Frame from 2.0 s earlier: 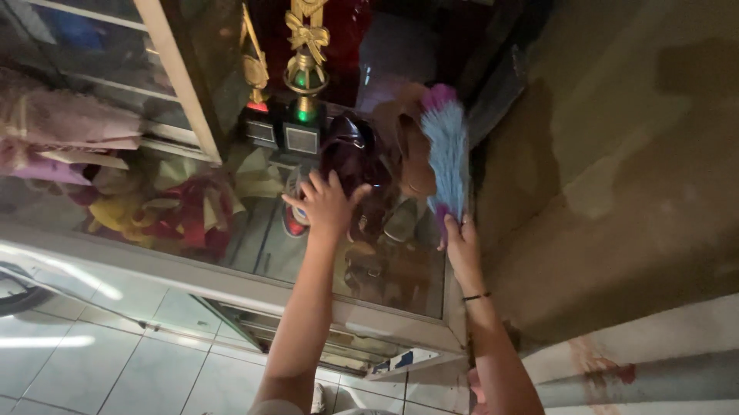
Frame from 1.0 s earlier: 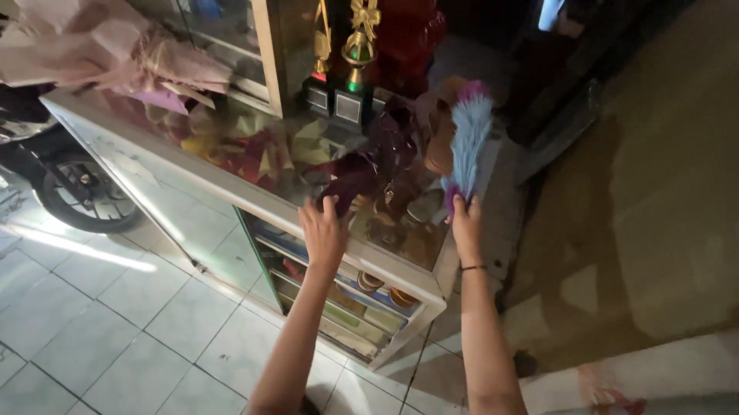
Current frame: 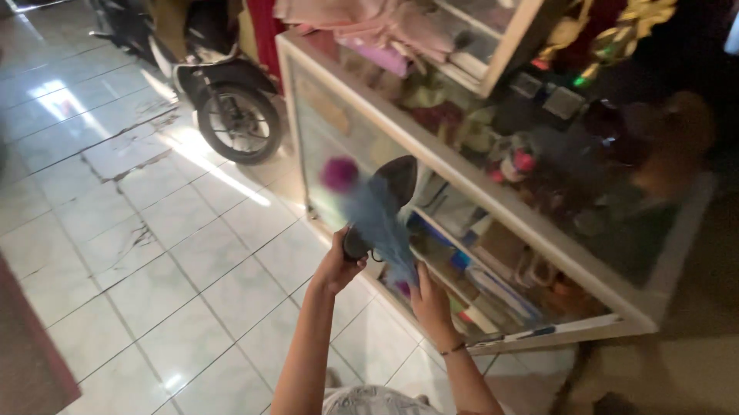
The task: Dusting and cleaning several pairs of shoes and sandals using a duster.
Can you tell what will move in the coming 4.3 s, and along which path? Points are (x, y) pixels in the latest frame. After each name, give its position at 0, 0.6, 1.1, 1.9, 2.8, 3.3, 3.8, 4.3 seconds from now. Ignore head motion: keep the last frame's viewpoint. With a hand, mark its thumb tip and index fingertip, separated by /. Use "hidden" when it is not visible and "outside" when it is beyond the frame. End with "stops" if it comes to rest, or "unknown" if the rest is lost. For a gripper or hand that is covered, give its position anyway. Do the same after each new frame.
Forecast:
blue and purple feather duster: (372, 221) (344, 199) (326, 212) (373, 192) (355, 176) (350, 188) (344, 165) (356, 167)
maroon pointed slingback shoe: (387, 198) (288, 206) (285, 229) (331, 223) (326, 248) (315, 247) (320, 250) (315, 241)
left hand: (346, 227)/(364, 237) (285, 254)/(267, 232) (271, 269)/(262, 245) (291, 264)/(299, 246) (311, 250)/(306, 238) (285, 241)/(298, 233) (293, 242)/(302, 235) (324, 247)/(309, 228)
right hand: (410, 278)/(421, 262) (357, 259)/(363, 250) (369, 248)/(374, 234) (345, 235)/(348, 227) (340, 240)/(348, 230) (346, 246)/(349, 242) (327, 240)/(338, 222) (330, 243)/(339, 225)

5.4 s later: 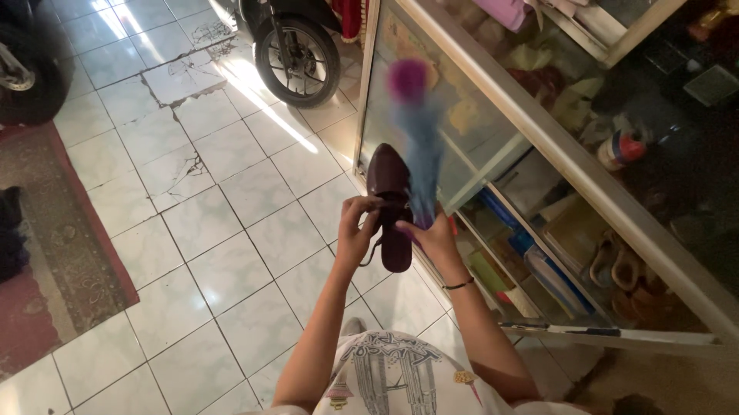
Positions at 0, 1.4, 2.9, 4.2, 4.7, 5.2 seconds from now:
blue and purple feather duster: (418, 144) (440, 152) (410, 126) (451, 120) (425, 144) (455, 150)
maroon pointed slingback shoe: (391, 205) (396, 204) (393, 219) (395, 212) (390, 217) (397, 230)
left hand: (376, 213)/(376, 202) (391, 224)/(390, 222) (390, 235)/(392, 230) (382, 232)/(378, 220) (379, 221)/(368, 197) (379, 224)/(373, 193)
right hand: (398, 224)/(414, 199) (425, 201)/(417, 199) (392, 216)/(423, 190) (451, 190)/(461, 182) (400, 217)/(425, 200) (410, 220)/(432, 201)

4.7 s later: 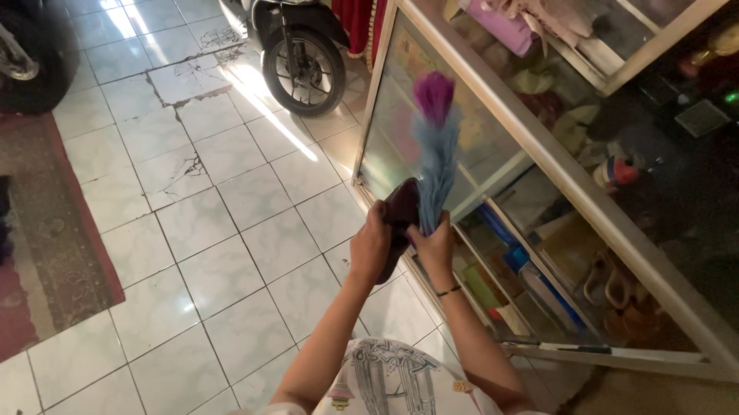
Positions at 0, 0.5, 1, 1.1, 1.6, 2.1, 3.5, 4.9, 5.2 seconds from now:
blue and purple feather duster: (435, 156) (464, 163) (476, 158) (463, 154) (426, 152) (406, 194) (417, 179) (729, 239) (729, 239)
maroon pointed slingback shoe: (398, 225) (404, 238) (406, 234) (399, 236) (374, 228) (331, 208) (360, 197) (570, 260) (528, 291)
left hand: (388, 227)/(378, 203) (388, 230)/(383, 200) (391, 238)/(381, 220) (383, 237)/(376, 225) (358, 228)/(356, 220) (324, 218)/(309, 208) (346, 199)/(346, 185) (533, 247)/(540, 231) (512, 281)/(506, 265)
right hand: (408, 225)/(432, 210) (417, 228)/(439, 211) (415, 228)/(436, 212) (412, 225)/(426, 214) (422, 214)/(418, 214) (418, 247)/(420, 246) (436, 231)/(436, 244) (619, 286)/(631, 267) (562, 299)/(565, 290)

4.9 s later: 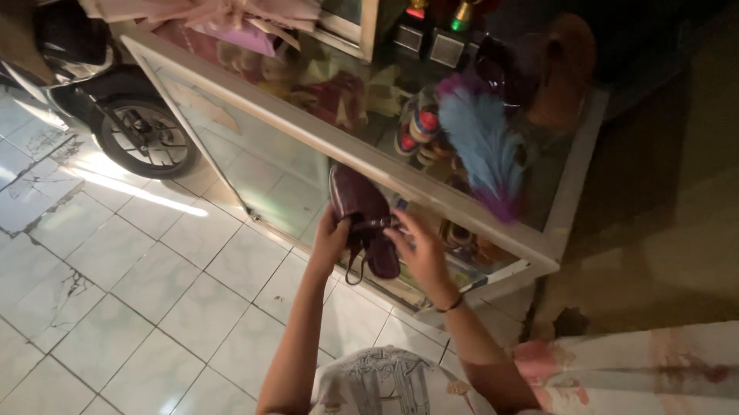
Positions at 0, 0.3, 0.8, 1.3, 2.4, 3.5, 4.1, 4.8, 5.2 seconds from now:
maroon pointed slingback shoe: (365, 219) (371, 254) (392, 248) (325, 181) (391, 111) (387, 111) (366, 122) (355, 127) (346, 123)
left hand: (348, 217)/(349, 200) (358, 250)/(354, 237) (382, 239)/(380, 234) (318, 212)/(306, 200) (389, 158)/(375, 123) (386, 155)/(374, 119) (352, 156)/(354, 136) (335, 154)/(360, 150) (330, 154)/(355, 146)
right hand: (388, 228)/(391, 208) (394, 249)/(396, 239) (412, 238)/(416, 238) (326, 216)/(339, 169) (396, 136)/(406, 128) (394, 122)/(394, 117) (389, 117)/(394, 92) (382, 127)/(384, 113) (376, 135)/(372, 132)

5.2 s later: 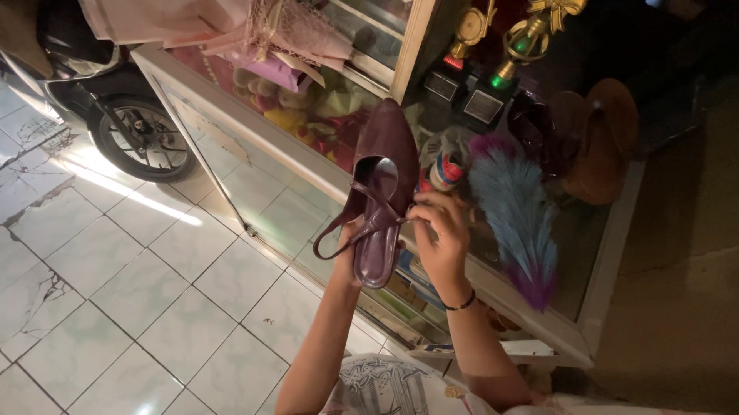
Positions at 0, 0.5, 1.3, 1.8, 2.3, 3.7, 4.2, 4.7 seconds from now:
maroon pointed slingback shoe: (381, 191) (364, 198) (416, 165) (426, 165) (426, 165) (338, 246) (389, 282) (428, 289)
left hand: (359, 217)/(385, 209) (346, 224)/(372, 216) (323, 209)/(351, 206) (353, 223)/(366, 206) (379, 230)/(373, 213) (343, 273)/(344, 273) (388, 266)/(388, 276) (423, 282)/(422, 275)
right hand: (416, 214)/(413, 213) (397, 230)/(391, 227) (438, 204)/(451, 198) (449, 198)/(460, 195) (449, 197)/(462, 193) (385, 259)/(381, 246) (378, 286)/(401, 255) (421, 308)/(428, 291)

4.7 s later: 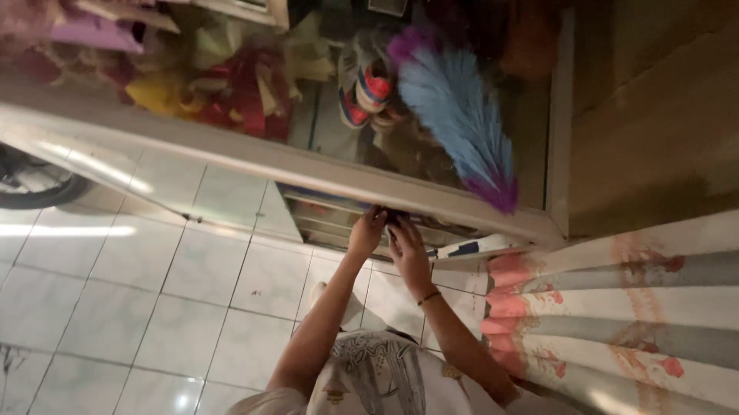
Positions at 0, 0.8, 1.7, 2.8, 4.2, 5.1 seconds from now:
blue and purple feather duster: (455, 115) (455, 115) (455, 115) (529, 79) (495, 73) (563, 139)
maroon pointed slingback shoe: (389, 219) (401, 211) (416, 215) hidden hidden hidden
maroon pointed slingback shoe: (462, 23) (462, 23) (462, 23) (441, 9) (452, 165) (449, 217)
left hand: (384, 212)/(380, 204) (399, 232)/(392, 206) (404, 244)/(409, 226) (462, 59)/(452, 17) (442, 205)/(427, 182) (418, 279)/(428, 259)
right hand: (389, 240)/(390, 223) (402, 231)/(401, 222) (398, 255)/(395, 229) (517, 162)/(543, 142) (507, 160)/(525, 143) (548, 233)/(545, 218)

